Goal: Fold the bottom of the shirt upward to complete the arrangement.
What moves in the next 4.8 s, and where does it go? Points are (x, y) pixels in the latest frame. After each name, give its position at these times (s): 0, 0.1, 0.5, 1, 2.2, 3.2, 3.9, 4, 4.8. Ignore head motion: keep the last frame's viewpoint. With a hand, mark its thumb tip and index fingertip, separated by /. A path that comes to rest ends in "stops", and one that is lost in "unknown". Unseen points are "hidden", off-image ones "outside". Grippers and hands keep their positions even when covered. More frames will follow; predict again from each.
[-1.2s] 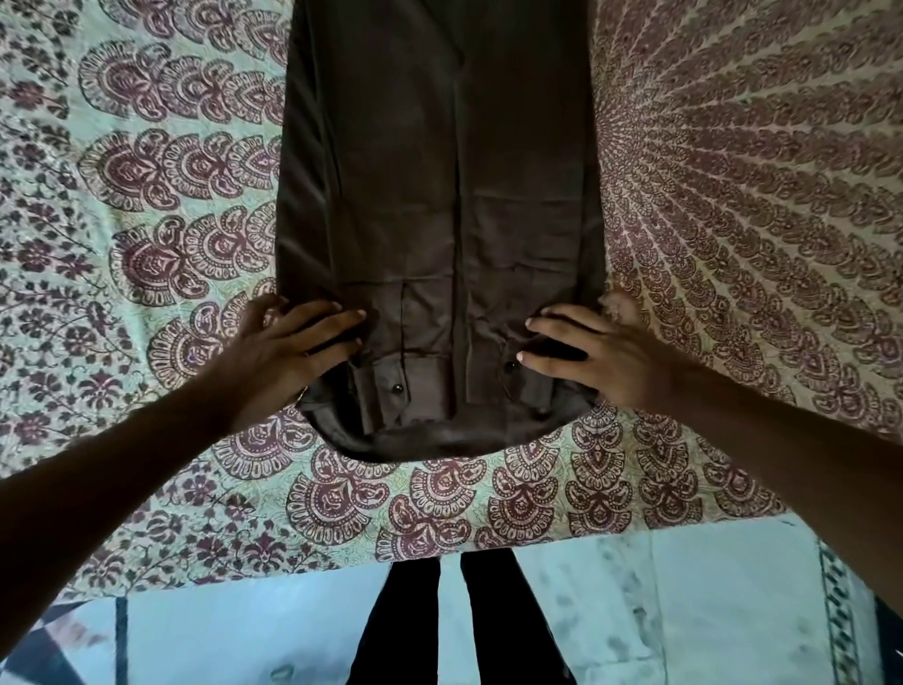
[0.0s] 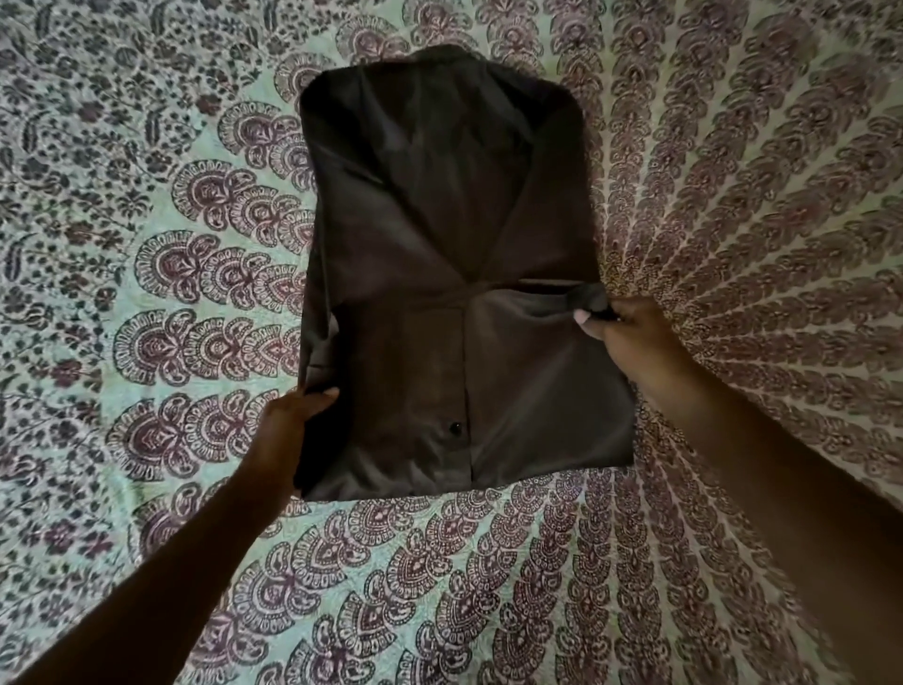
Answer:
dark brown button-up shirt: (459, 290) (458, 288) (460, 280) (449, 287) (448, 143) (437, 150) (434, 143) (423, 129) (467, 37)
left hand: (346, 397)/(350, 390) (354, 380)/(356, 385) (313, 348)/(322, 385) (329, 402)/(303, 369) (256, 134)/(272, 117) (405, 149)/(400, 94) (362, 173)/(341, 161) (369, 166)/(356, 141) (369, 147)/(394, 132)
right hand: (573, 311)/(571, 325) (574, 310)/(580, 334) (585, 308)/(607, 337) (548, 396)/(557, 362) (625, 101)/(628, 89) (451, 135)/(478, 83) (413, 90)/(426, 34) (402, 48)/(413, 46) outside

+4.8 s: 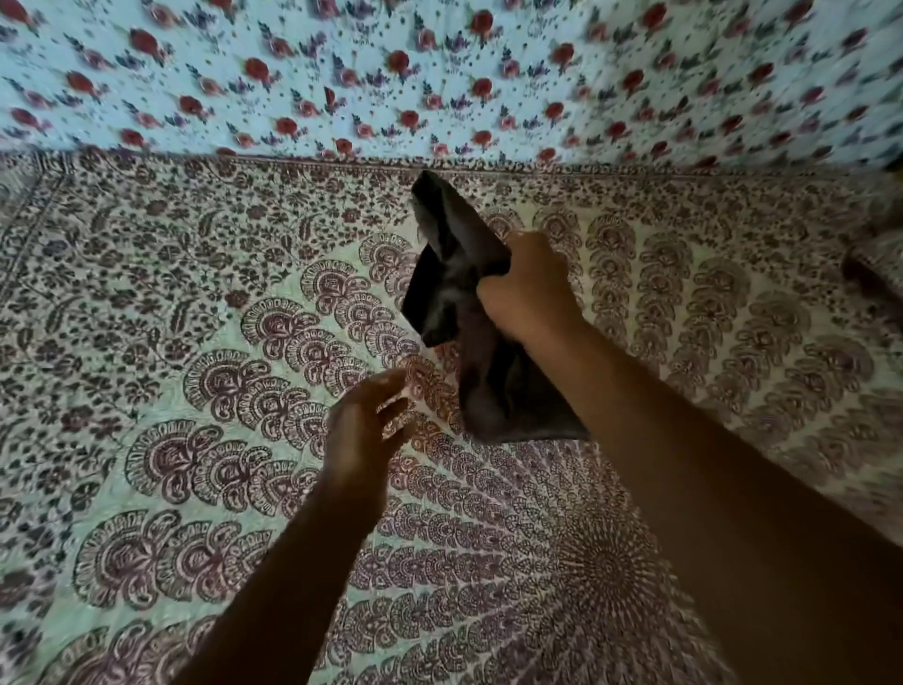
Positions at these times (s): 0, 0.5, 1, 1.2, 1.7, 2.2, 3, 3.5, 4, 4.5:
dark brown button-up shirt: (483, 318) (221, 564) outside outside outside outside outside outside outside outside
left hand: (390, 388)/(413, 375) (36, 642)/(171, 568) outside outside outside outside outside outside outside outside
right hand: (489, 279)/(500, 263) (159, 576)/(147, 533) outside outside outside outside outside outside outside outside

